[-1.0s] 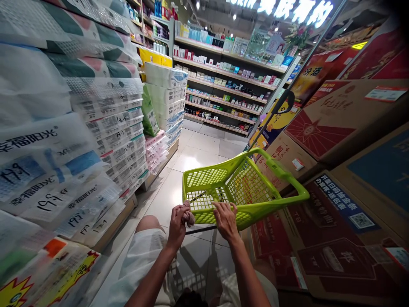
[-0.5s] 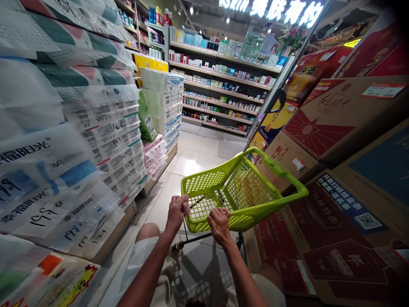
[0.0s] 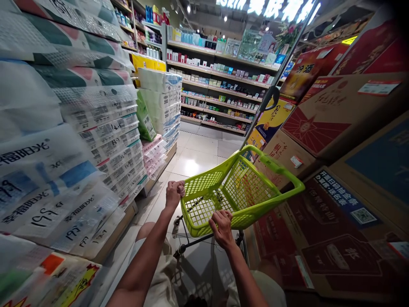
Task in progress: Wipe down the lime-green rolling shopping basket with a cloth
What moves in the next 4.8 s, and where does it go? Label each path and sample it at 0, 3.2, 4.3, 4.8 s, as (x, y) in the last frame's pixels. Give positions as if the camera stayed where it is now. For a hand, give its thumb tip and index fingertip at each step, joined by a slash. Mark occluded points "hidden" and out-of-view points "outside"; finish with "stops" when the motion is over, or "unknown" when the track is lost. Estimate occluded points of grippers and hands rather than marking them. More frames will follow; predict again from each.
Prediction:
pink cleaning cloth: (181, 189) (189, 240) (200, 228) (195, 231)
left hand: (177, 193)/(183, 187) (190, 239)/(187, 235) (198, 237)/(203, 233) (189, 231)/(195, 228)
right hand: (211, 219)/(213, 226) (221, 225)/(216, 232) (235, 221)/(226, 217) (237, 225)/(228, 223)

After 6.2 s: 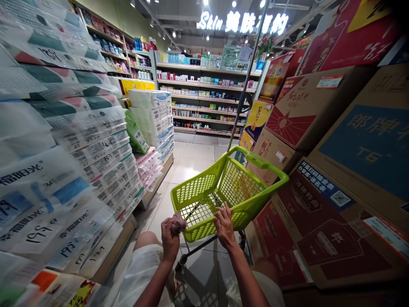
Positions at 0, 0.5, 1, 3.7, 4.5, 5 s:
pink cleaning cloth: (178, 223) (180, 239) (177, 235) hidden (202, 237) (202, 225)
left hand: (174, 228)/(176, 220) (176, 241)/(178, 234) (174, 240)/(177, 232) unknown
right hand: (214, 217)/(212, 218) (218, 223)/(216, 226) (220, 224)/(218, 228) (223, 224)/(221, 233) (230, 230)/(232, 239) (233, 232)/(235, 242)

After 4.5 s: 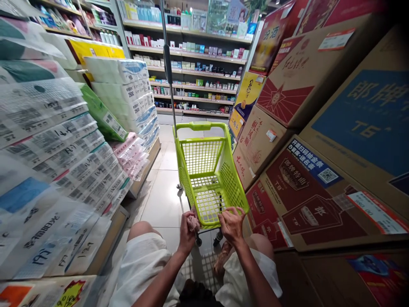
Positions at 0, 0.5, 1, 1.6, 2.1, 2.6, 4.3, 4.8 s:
lime-green rolling shopping basket: (206, 179) (207, 176) (209, 177) (210, 177) (212, 177) (213, 178) (218, 176) (217, 175)
pink cleaning cloth: (193, 223) (193, 211) (194, 205) (193, 192) (198, 187) (197, 179) (198, 185) (197, 179)
left hand: (196, 218)/(193, 214) (192, 210)/(189, 204) (198, 208)/(195, 205) (194, 194)/(195, 189) (198, 191)/(201, 194) (198, 182)/(199, 184) (199, 184)/(198, 184) unknown
right hand: (220, 213)/(222, 221) (224, 215)/(226, 223) (225, 215)/(229, 225) (223, 215)/(227, 224) (224, 216)/(228, 224) (226, 217)/(230, 226) (220, 215)/(221, 220) (216, 214)/(218, 220)

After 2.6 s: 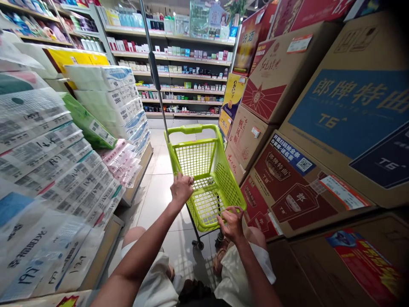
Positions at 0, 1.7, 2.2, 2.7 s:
right hand: (220, 216)/(224, 224) (213, 214)/(215, 219) (209, 214)/(212, 219) (206, 215)/(214, 218)

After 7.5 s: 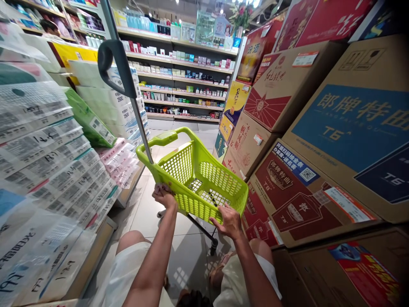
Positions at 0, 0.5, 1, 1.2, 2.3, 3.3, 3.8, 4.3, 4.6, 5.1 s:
lime-green rolling shopping basket: (198, 181) (195, 181) (195, 179) (195, 179) (201, 183) (204, 183) (203, 184) (206, 185) stops
pink cleaning cloth: (164, 190) (151, 190) (153, 185) (154, 189) hidden (166, 175) (165, 174) (167, 177) (168, 180) (173, 179)
left hand: (160, 187)/(157, 190) (152, 187)/(149, 190) (150, 179)/(147, 182) (156, 186)/(151, 190) unknown
right hand: (212, 217)/(216, 214) (218, 207)/(222, 209) (188, 197)/(194, 192) (191, 198)/(196, 191) (205, 200)/(209, 197) (207, 199)/(209, 196) (198, 195)/(201, 188) (185, 195)/(188, 198) stops

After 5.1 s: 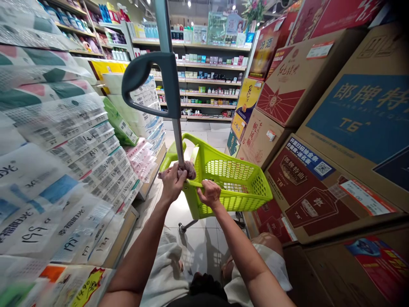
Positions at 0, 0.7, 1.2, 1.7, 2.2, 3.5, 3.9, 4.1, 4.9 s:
lime-green rolling shopping basket: (217, 179) (219, 181) (219, 181) (218, 182) (213, 177) (207, 171) stops
pink cleaning cloth: (187, 170) (157, 174) (169, 172) (172, 183) (161, 193) (174, 183) (168, 182) (167, 186) (166, 177)
left hand: (183, 169)/(179, 167) (158, 179)/(155, 179) (167, 170)/(165, 169) (172, 186)/(172, 183) (160, 198)/(173, 190) (175, 184)/(175, 183) (171, 181)/(166, 183) (170, 182)/(164, 183) (166, 177)/(162, 174)
right hand: (199, 188)/(202, 190) (201, 192)/(205, 195) (201, 192)/(205, 195) (204, 197)/(211, 200) (213, 192)/(218, 199) (214, 187)/(212, 189) (216, 187)/(214, 191) stops

